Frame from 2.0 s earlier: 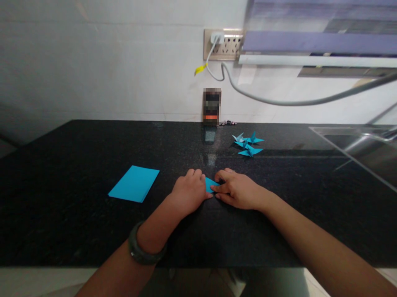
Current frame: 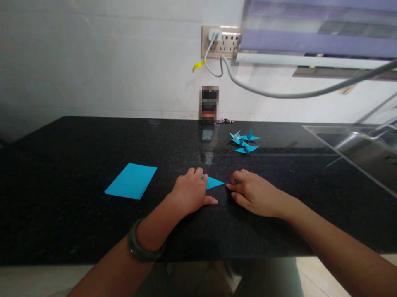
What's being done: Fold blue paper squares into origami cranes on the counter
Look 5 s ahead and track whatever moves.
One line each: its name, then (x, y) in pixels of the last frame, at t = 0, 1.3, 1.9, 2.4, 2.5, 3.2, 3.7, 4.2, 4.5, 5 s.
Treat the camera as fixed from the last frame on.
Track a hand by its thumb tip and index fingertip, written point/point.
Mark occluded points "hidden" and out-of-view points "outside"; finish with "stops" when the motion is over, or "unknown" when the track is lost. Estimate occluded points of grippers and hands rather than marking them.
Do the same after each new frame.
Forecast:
folded blue origami paper: (211, 182) (215, 158) (210, 158) (212, 173) (212, 171) (209, 173) (205, 173) (204, 173) (205, 173) (203, 176)
left hand: (217, 201)/(208, 179) (213, 166)/(210, 169) (207, 164)/(207, 172) (213, 171)/(215, 170) (211, 170)/(212, 168) (208, 166)/(211, 169) (205, 165)/(207, 167) (204, 165)/(206, 167) (205, 164)/(206, 167) (209, 164)/(203, 169)
right hand: (233, 194)/(227, 191) (213, 166)/(213, 166) (220, 163)/(222, 144) (215, 172)/(214, 173) (215, 169)/(216, 165) (217, 167)/(209, 164) (215, 177)/(205, 171) (215, 178)/(204, 173) (215, 181)/(204, 174) (214, 181)/(202, 175)

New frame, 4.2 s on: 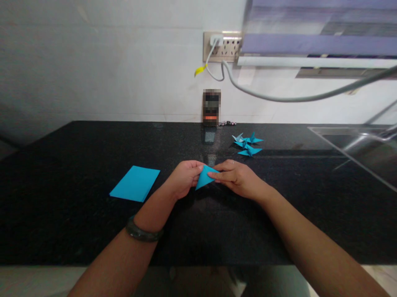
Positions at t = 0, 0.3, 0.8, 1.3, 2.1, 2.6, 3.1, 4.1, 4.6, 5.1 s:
folded blue origami paper: (206, 176) (207, 176) (205, 179) (210, 178) (213, 183) (210, 176) (210, 178) (215, 165) (217, 168) (221, 170)
left hand: (206, 168)/(208, 170) (207, 167)/(208, 170) (211, 167)/(205, 171) (211, 169)/(208, 172) (215, 173)/(213, 175) (210, 167)/(208, 168) (211, 168)/(209, 172) (212, 162)/(212, 172) (213, 164)/(213, 173) (218, 169)/(220, 175)
right hand: (217, 181)/(206, 176) (217, 184)/(206, 177) (216, 184)/(204, 178) (218, 165)/(216, 169) (216, 175)/(215, 180) (218, 168)/(219, 173) (213, 173)/(215, 179) (223, 161)/(218, 169) (221, 164)/(219, 169) (221, 174)/(220, 168)

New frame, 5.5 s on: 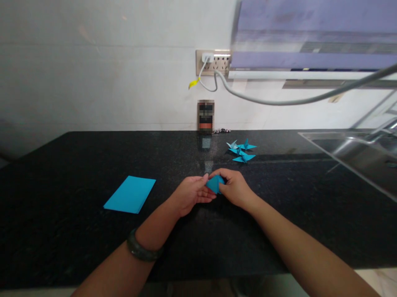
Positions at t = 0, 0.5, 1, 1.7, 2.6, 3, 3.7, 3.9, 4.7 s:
folded blue origami paper: (215, 183) (213, 180) (212, 174) (215, 178) (212, 171) (215, 175) (204, 177) (204, 173) (210, 182)
left hand: (210, 174)/(214, 185) (208, 172)/(211, 181) (211, 177)/(208, 180) (215, 181)/(211, 183) (210, 178)/(209, 184) (211, 182)/(209, 187) (204, 169)/(204, 173) (202, 169)/(203, 170) (204, 176)/(205, 181)
right hand: (218, 183)/(210, 181) (215, 172)/(213, 168) (210, 176)/(218, 179) (217, 168)/(221, 183) (208, 177)/(214, 183) (214, 172)/(217, 173) (211, 178)/(214, 182) (213, 175)/(218, 174) (212, 175)/(216, 179)

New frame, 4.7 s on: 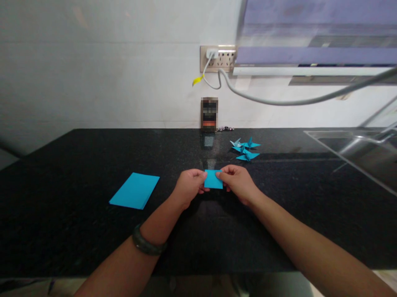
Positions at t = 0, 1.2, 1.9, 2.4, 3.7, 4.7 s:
folded blue origami paper: (213, 179) (222, 190) (222, 191) (219, 194) stops
left hand: (207, 174)/(208, 179) (225, 211)/(214, 187) (223, 210)/(214, 186) (223, 210)/(213, 186) (222, 211)/(213, 187) (226, 213)/(219, 190)
right hand: (216, 173)/(220, 176) (225, 186)/(227, 189) (227, 192)/(220, 192) (225, 196)/(222, 197) (226, 198)/(224, 200) (226, 204)/(225, 203)

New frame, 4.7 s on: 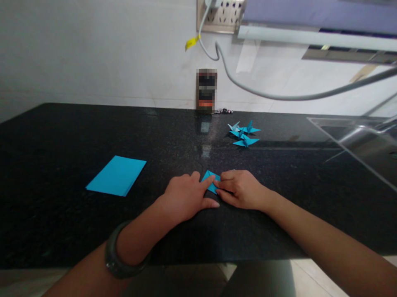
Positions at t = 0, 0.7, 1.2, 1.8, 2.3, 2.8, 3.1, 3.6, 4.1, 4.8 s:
left hand: (218, 202)/(212, 177) (217, 201)/(213, 173) (217, 206)/(210, 177) (213, 204)/(209, 184) (211, 203)/(208, 185) (210, 204)/(207, 186) (206, 200)/(207, 186) (208, 201)/(206, 187) (208, 201)/(207, 186) (206, 197)/(213, 178)
right hand: (219, 192)/(217, 191) (218, 193)/(216, 191) (222, 185)/(223, 185) (227, 192)/(218, 182) (225, 186)/(219, 186) (221, 179)/(223, 183) (222, 180)/(223, 183) (219, 173)/(222, 176) stops

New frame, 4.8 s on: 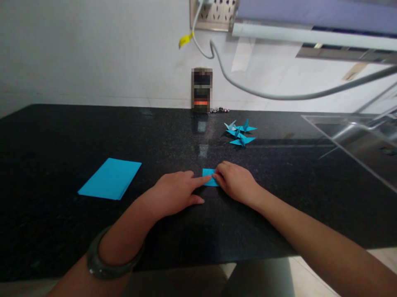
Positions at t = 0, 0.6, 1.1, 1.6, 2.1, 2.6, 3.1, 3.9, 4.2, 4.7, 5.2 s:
left hand: (202, 198)/(209, 178) (205, 191)/(199, 189) (204, 197)/(205, 183) (204, 195)/(202, 184) (205, 185)/(203, 182) (204, 181)/(199, 184) (200, 185)/(205, 184) (201, 189)/(203, 187) (202, 182)/(210, 179) (203, 182)/(207, 180) (203, 183)/(207, 180)

